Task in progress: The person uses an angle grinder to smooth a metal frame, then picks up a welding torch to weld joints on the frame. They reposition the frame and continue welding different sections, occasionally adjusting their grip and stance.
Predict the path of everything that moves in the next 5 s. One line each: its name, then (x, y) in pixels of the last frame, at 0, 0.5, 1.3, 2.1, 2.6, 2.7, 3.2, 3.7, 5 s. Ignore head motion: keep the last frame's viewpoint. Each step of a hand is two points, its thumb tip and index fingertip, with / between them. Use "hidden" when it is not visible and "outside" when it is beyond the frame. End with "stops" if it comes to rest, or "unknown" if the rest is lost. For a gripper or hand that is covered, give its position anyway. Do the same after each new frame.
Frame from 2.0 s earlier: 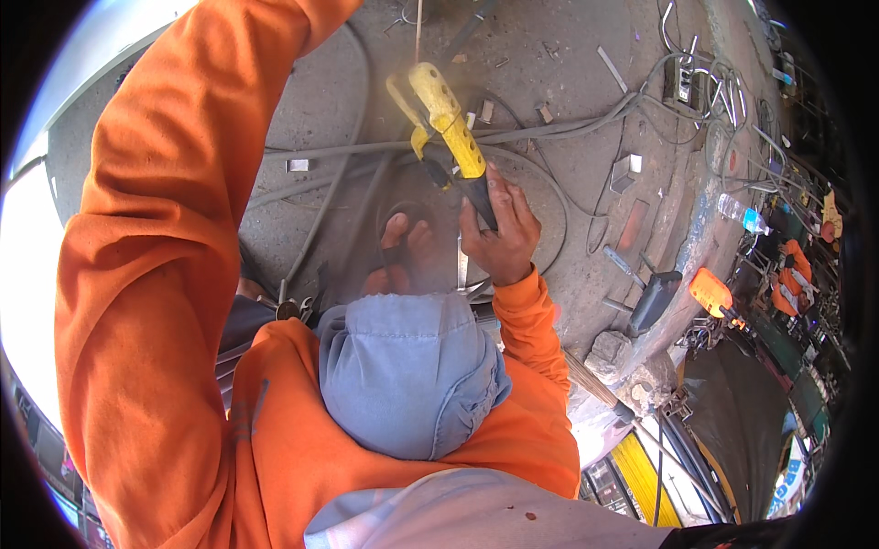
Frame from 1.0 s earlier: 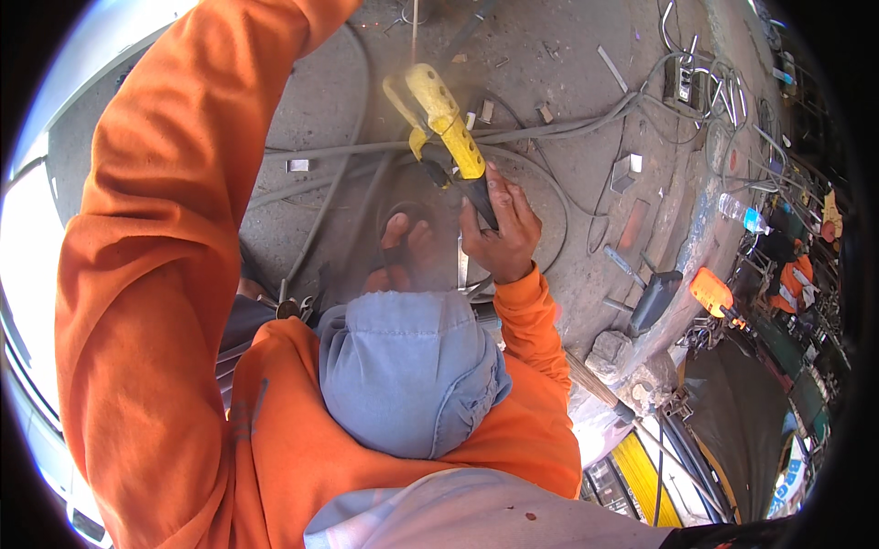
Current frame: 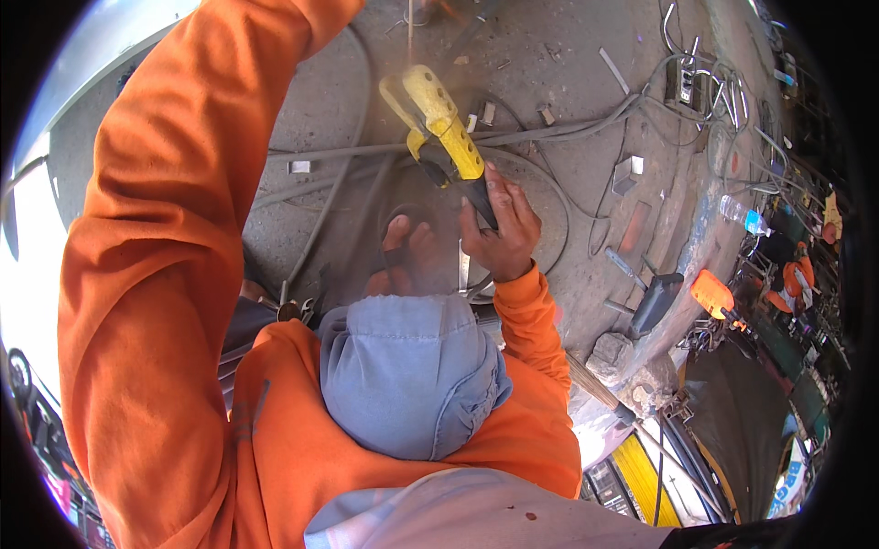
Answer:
yellow welding electrode holder: (450, 137) (450, 137) (498, 164) (515, 170) (614, 175) (643, 173) (648, 172) (653, 168) (634, 119)
right hand: (473, 200)/(488, 164) (472, 199)/(488, 162) (467, 223)/(497, 198) (462, 221)/(473, 198) (513, 243)/(586, 212) (522, 254)/(612, 221) (521, 248)/(653, 248) (525, 247)/(664, 254) (515, 215)/(635, 181)

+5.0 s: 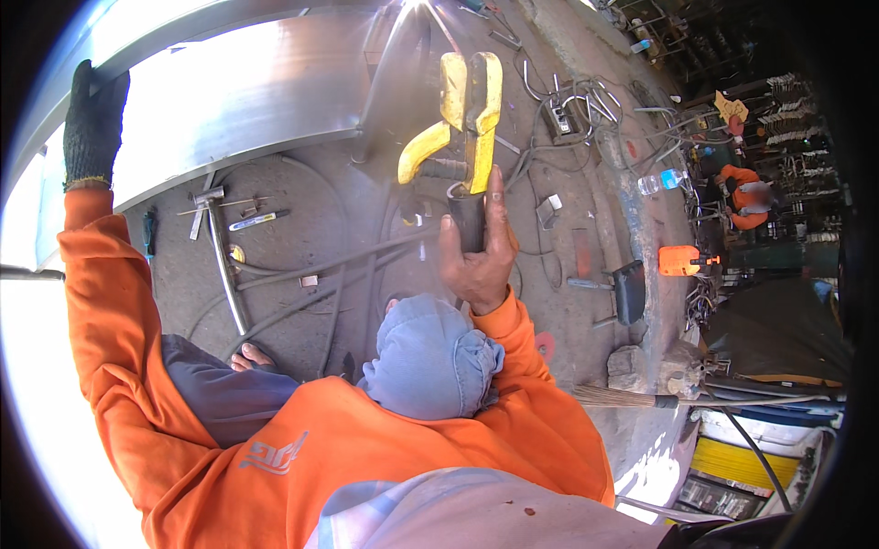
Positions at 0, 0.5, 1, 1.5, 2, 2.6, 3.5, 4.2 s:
left hand: (109, 93)/(110, 68) (110, 92)/(108, 69) (117, 90)/(99, 74) (104, 102)/(114, 74) (105, 84)/(95, 77) (114, 85)/(92, 76) stops

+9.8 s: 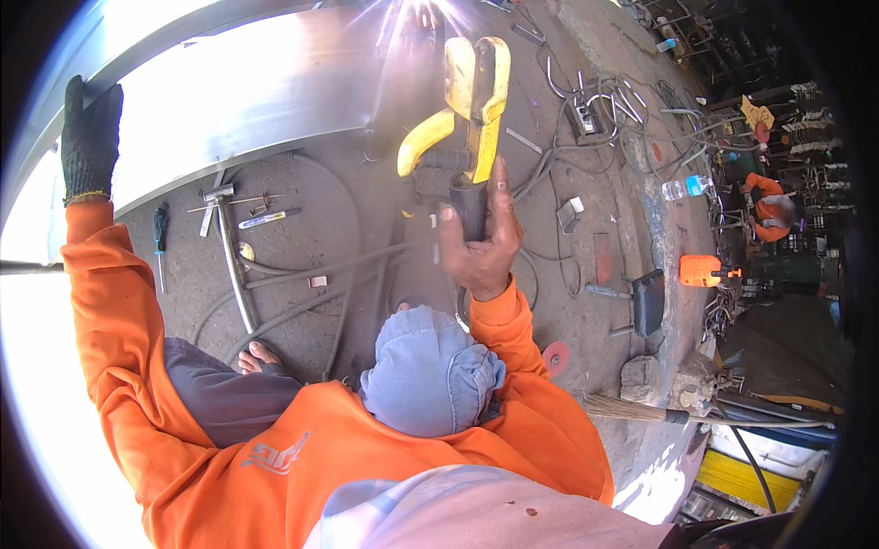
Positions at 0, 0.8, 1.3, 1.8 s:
yellow welding electrode holder: (478, 130) (480, 134) (476, 133) (505, 182)
left hand: (112, 98)/(106, 87) (115, 92)/(92, 82) (111, 97)/(93, 84) (89, 92)/(107, 83)
right hand: (449, 214)/(494, 158) (451, 213)/(496, 159) (451, 213)/(493, 158) (512, 262)/(533, 185)

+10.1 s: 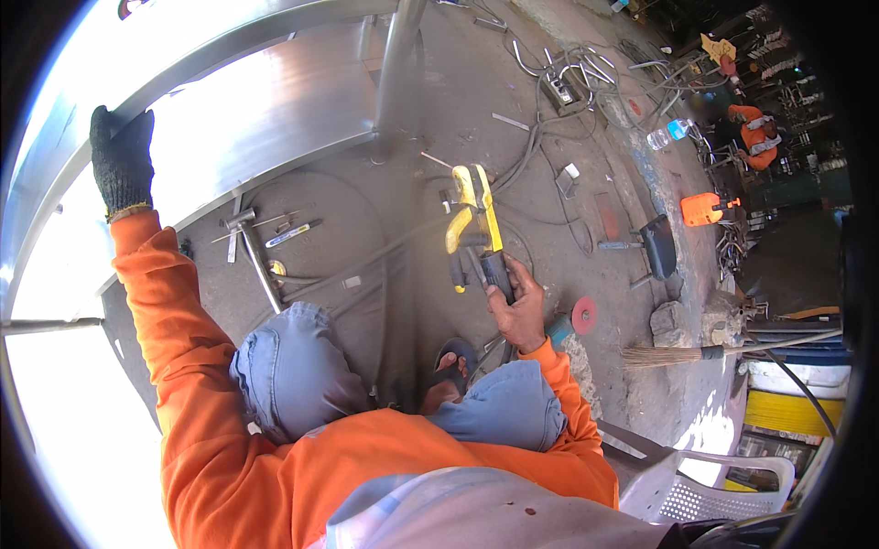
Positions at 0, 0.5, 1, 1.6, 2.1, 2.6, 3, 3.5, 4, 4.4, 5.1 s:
yellow welding electrode holder: (482, 231) (485, 241) (523, 255) (539, 287) (554, 257) (555, 272) stops
small metal tube offcut: hidden hidden (458, 199) (458, 199) (458, 199) (458, 199) (457, 194) (456, 190) (455, 186) (418, 242) (356, 343)
left hand: (145, 114)/(117, 111) (134, 123)/(121, 108) (201, 79)/(172, 29) (168, 59)/(175, 27) (162, 52)/(164, 21) (154, 54)/(149, 29) unknown
right hand: (489, 288)/(498, 257) (496, 281)/(502, 256) (517, 292)/(529, 276) (510, 313)/(512, 297) (507, 271)/(542, 262) (508, 279)/(531, 272) (461, 327)/(461, 315) (455, 188)/(466, 180) (451, 185)/(462, 182) (438, 235)/(437, 224) (360, 277)/(364, 268)

